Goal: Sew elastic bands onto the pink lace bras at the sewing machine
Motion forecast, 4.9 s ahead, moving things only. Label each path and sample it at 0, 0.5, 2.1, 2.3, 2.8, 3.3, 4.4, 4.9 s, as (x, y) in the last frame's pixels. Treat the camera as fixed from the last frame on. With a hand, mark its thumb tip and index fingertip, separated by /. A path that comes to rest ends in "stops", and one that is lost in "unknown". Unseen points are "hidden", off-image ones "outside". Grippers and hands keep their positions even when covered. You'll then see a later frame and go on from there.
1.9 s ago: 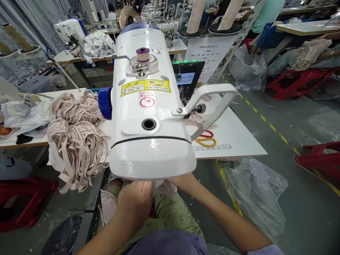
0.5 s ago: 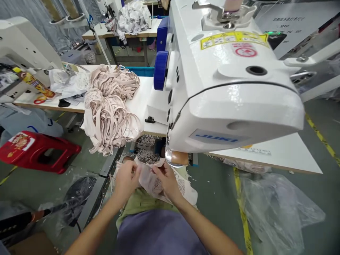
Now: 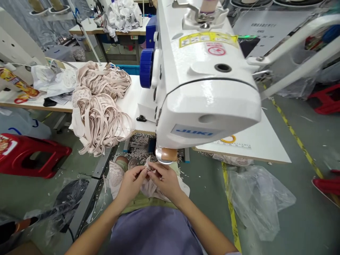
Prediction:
pink lace bra: (151, 186) (155, 185) (179, 186) (172, 187) (163, 189) (163, 187) (167, 183) (175, 186)
red and yellow scissors: (228, 140) (228, 140) (222, 193) (197, 206) (179, 192) (179, 193) (196, 188) (224, 132)
left hand: (147, 169)/(151, 172) (152, 168)/(154, 175) (164, 167)/(163, 168) (164, 168)/(163, 176) (160, 177)/(163, 184) (160, 171)/(160, 181) (151, 166)/(151, 173) unknown
right hand: (151, 172)/(149, 163) (155, 170)/(154, 166) (218, 200)/(215, 182) (196, 212)/(191, 195) (178, 196)/(175, 184) (179, 201)/(176, 187) (195, 186)/(192, 178) (206, 146)/(206, 141)

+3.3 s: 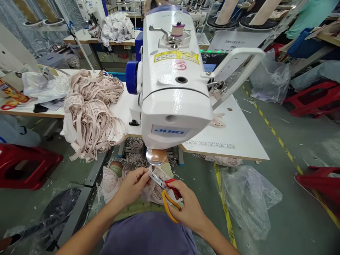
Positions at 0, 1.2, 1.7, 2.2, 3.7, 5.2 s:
pink lace bra: (153, 188) (157, 184) (164, 187) (172, 190) (169, 170) (167, 167)
red and yellow scissors: (169, 193) (185, 189) (209, 133) stops
left hand: (150, 172)/(151, 183) (141, 168)/(142, 175) unknown
right hand: (169, 202)/(166, 188) (184, 186)/(182, 178) (193, 147)/(193, 143) (174, 172)/(166, 169) (165, 141)/(161, 138) (169, 142)/(166, 145)

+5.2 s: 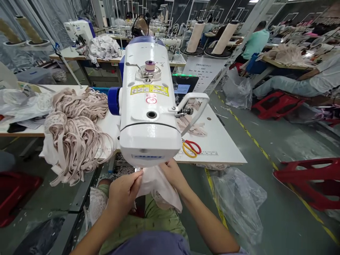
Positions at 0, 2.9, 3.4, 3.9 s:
pink elastic band: hidden (192, 149) (183, 168) (173, 191)
right hand: (156, 158)/(155, 161) (191, 129)/(184, 132) unknown

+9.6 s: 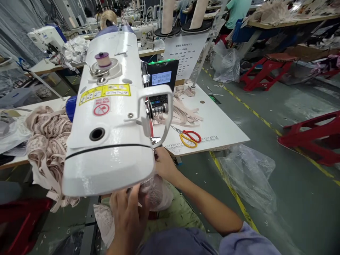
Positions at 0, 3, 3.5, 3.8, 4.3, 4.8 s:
pink lace bra: (157, 193) hidden hidden hidden (133, 204) (127, 202)

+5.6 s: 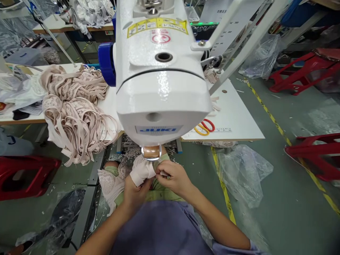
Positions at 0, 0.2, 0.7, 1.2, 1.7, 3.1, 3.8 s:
pink lace bra: (142, 171) (144, 170) (142, 167) (148, 170) (148, 169) (133, 155) (134, 156)
left hand: (153, 176)/(155, 170) (154, 176)/(155, 176) (152, 172)/(150, 179) (157, 177)/(159, 178) (159, 174)/(156, 179) (146, 172)/(150, 157) (147, 167)/(153, 151)
right hand: (158, 174)/(156, 176) (159, 175)/(155, 178) (162, 171)/(157, 171) (164, 176)/(166, 175) (161, 175)/(161, 178) (158, 152)/(157, 156) (160, 149)/(157, 150)

